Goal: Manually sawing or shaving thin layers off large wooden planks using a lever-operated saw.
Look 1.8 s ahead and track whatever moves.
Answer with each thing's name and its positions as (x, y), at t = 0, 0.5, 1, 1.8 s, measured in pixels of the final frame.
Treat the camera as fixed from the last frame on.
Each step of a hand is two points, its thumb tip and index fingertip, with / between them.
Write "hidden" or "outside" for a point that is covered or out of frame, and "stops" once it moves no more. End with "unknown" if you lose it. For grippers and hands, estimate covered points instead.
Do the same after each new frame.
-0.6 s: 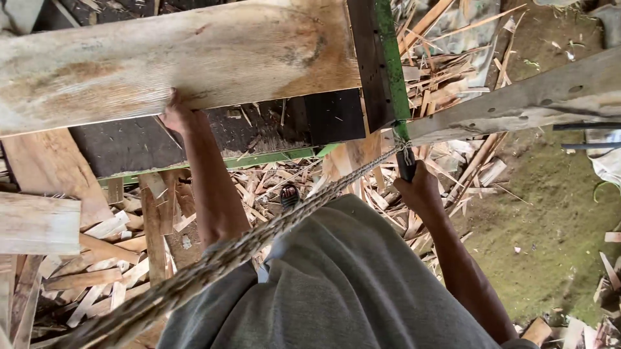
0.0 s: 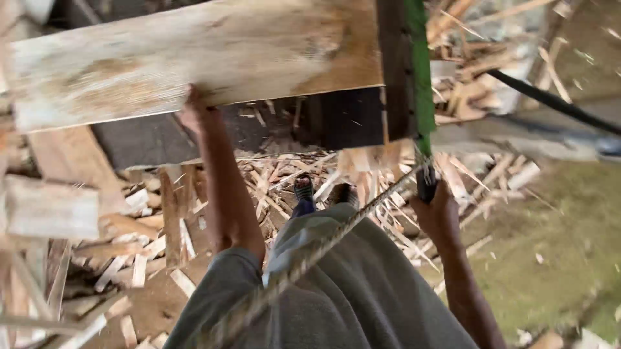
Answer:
green cutter lever with blade and black handle: (420, 82) (417, 72) (428, 71) (414, 76)
left hand: (186, 83)/(184, 88) (265, 68)/(266, 68) (298, 70)/(280, 77) (296, 81)/(293, 79)
right hand: (415, 194)/(434, 185) (412, 183)/(427, 170) (421, 182)/(438, 168) (412, 187)/(427, 176)

